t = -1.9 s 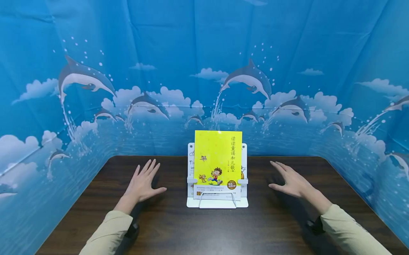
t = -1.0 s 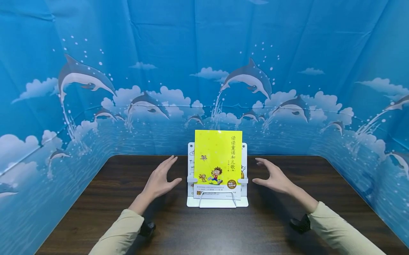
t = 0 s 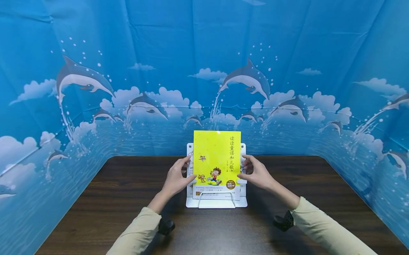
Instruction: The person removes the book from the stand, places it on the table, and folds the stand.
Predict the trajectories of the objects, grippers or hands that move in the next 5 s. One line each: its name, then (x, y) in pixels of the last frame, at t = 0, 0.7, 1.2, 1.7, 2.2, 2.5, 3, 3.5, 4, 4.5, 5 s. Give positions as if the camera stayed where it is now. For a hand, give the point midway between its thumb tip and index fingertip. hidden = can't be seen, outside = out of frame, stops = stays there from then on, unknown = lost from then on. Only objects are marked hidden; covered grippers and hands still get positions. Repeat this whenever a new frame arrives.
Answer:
yellow children's book: (217, 164) (217, 165) (217, 165) (216, 165) (217, 165) (216, 164) (215, 157) (216, 147) (218, 143) (229, 149) (246, 161)
left hand: (189, 166) (191, 164) (189, 162) (190, 164) (190, 164) (189, 163) (188, 156) (188, 147) (190, 144) (201, 149) (217, 159)
right hand: (235, 165) (234, 164) (235, 164) (234, 164) (234, 164) (233, 162) (233, 155) (235, 147) (238, 142) (250, 145) (265, 154)

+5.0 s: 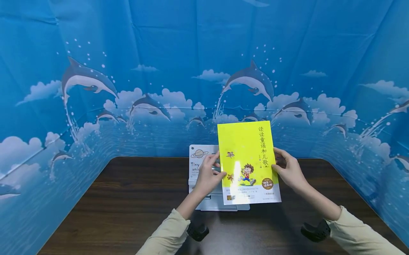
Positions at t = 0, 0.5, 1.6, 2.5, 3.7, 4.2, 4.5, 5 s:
yellow children's book: (248, 164) (265, 173) (283, 197) (287, 204) (287, 207) stops
left hand: (219, 161) (236, 170) (256, 194) (259, 203) (260, 211) (259, 210) (258, 206) (226, 188)
right hand: (268, 157) (285, 166) (302, 192) (304, 201) (305, 205) (304, 205) (302, 199) (283, 184)

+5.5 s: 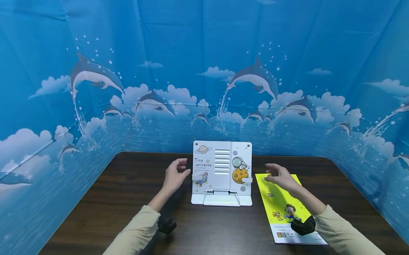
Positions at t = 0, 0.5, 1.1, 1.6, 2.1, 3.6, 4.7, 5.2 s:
left hand: (184, 164) (187, 164) (190, 164) (189, 164) (189, 165) (192, 176) (189, 159) (189, 160)
right hand: (261, 173) (247, 168) (246, 167) (246, 167) (245, 165) (240, 160) (231, 192) (228, 190)

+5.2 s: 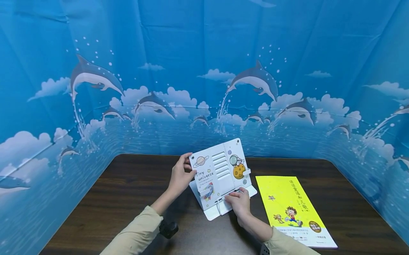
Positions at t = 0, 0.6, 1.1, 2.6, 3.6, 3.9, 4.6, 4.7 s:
left hand: (189, 162) (189, 162) (188, 166) (197, 176) (207, 181) (208, 181) (200, 179) (197, 179)
right hand: (228, 193) (227, 192) (227, 190) (228, 183) (229, 181) (229, 181) (221, 180) (218, 182)

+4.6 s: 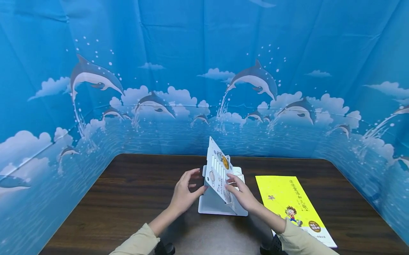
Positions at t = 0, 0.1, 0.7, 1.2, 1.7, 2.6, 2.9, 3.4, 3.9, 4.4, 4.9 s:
white folding book stand: (220, 181) (220, 181) (220, 181) (221, 181) (221, 180) (226, 179) (229, 179) (228, 179) (228, 179) (227, 179) (225, 179)
left hand: (199, 178) (197, 179) (197, 189) (202, 192) (201, 193) (201, 193) (202, 193) (203, 193) (203, 194) (201, 187) (211, 170)
right hand: (221, 179) (218, 181) (214, 184) (213, 185) (214, 185) (225, 182) (229, 182) (229, 181) (229, 182) (226, 182) (220, 182)

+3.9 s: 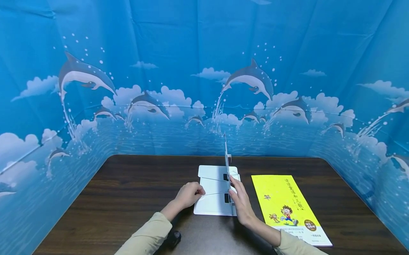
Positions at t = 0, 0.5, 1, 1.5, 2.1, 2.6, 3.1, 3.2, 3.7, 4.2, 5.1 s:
white folding book stand: (224, 179) (223, 180) (220, 179) (218, 179) (216, 180) (212, 183) (209, 185) stops
left hand: (198, 195) (197, 188) (206, 170) (205, 171) (196, 176) (184, 185) (178, 194) (177, 195) (176, 201) stops
right hand: (224, 182) (222, 183) (216, 183) (212, 184) (212, 191) (214, 200) (214, 203) (214, 204) (213, 205) (213, 205) (230, 195)

